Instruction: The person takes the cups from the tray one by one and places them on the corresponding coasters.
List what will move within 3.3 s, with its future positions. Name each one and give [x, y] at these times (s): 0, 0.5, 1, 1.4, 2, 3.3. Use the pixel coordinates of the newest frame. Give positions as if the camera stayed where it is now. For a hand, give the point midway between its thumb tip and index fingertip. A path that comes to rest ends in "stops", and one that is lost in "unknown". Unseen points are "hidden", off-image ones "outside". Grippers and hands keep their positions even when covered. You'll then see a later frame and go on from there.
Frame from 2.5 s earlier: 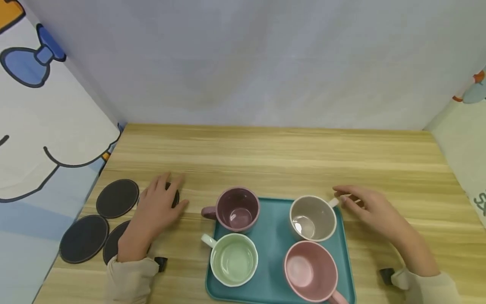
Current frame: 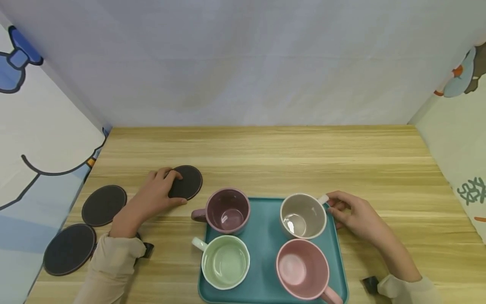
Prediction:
round black coaster: [184, 182] [194, 176] [205, 171] [214, 169] [226, 165] [260, 162]
left hand: [185, 186] [194, 181] [202, 177] [210, 174] [222, 171] [253, 166]

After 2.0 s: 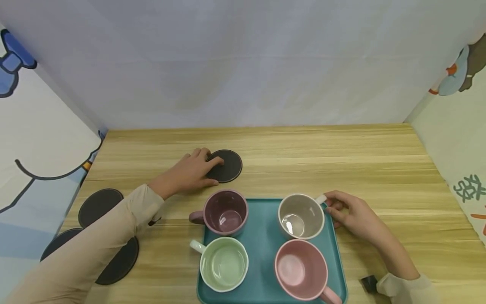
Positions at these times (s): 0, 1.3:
round black coaster: [224, 166] [258, 163]
left hand: [220, 172] [251, 167]

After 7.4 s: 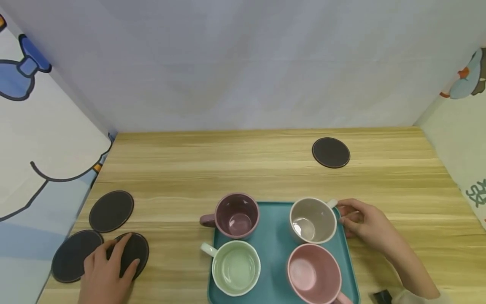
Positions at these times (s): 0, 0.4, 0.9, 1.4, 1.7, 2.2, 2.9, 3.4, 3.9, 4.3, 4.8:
round black coaster: [125, 258] [127, 257] [134, 256] [141, 251] [145, 249] [148, 245] [157, 229] [170, 212] [184, 197] [192, 189] [213, 171]
left hand: [138, 241] [139, 246] [146, 249] [153, 246] [157, 248] [158, 244] [166, 228] [178, 212] [187, 197] [194, 189] [207, 177]
right hand: [327, 209] [329, 214] [330, 220] stops

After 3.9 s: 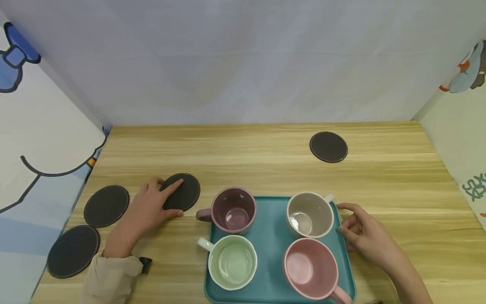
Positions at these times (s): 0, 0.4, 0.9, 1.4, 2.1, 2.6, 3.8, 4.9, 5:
round black coaster: [180, 193] [189, 184] [210, 166] [221, 158] [248, 151] [264, 147] [272, 147] stops
left hand: [184, 192] [191, 185] [204, 172] [216, 163] [238, 156] [253, 151] [258, 147] [228, 152] [223, 153]

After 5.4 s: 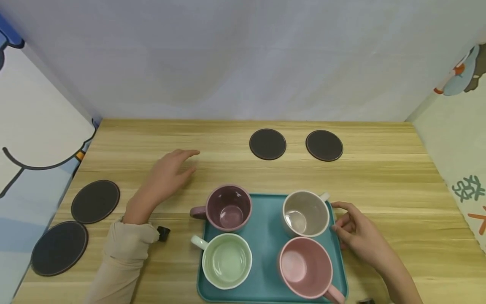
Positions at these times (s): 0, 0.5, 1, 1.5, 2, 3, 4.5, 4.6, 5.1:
round black coaster: [96, 202] [96, 202] [96, 202] [96, 201] [96, 201] [97, 201] [151, 180] [156, 178] [173, 169]
left hand: [197, 159] [167, 163] [127, 188] [113, 200] [114, 196] [110, 193] [150, 181] [154, 179] [167, 171]

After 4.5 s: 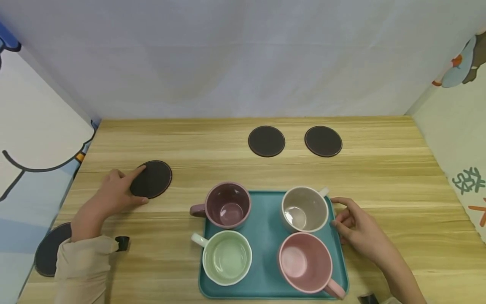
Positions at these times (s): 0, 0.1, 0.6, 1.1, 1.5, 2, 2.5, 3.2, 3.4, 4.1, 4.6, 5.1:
round black coaster: [151, 180] [156, 177] [172, 169] [184, 162] [191, 158] [199, 152] [205, 145] stops
left hand: [150, 180] [154, 178] [166, 170] [176, 165] [183, 161] [190, 156] [196, 149] [193, 149] [190, 150] [162, 162] [132, 179] [99, 193]

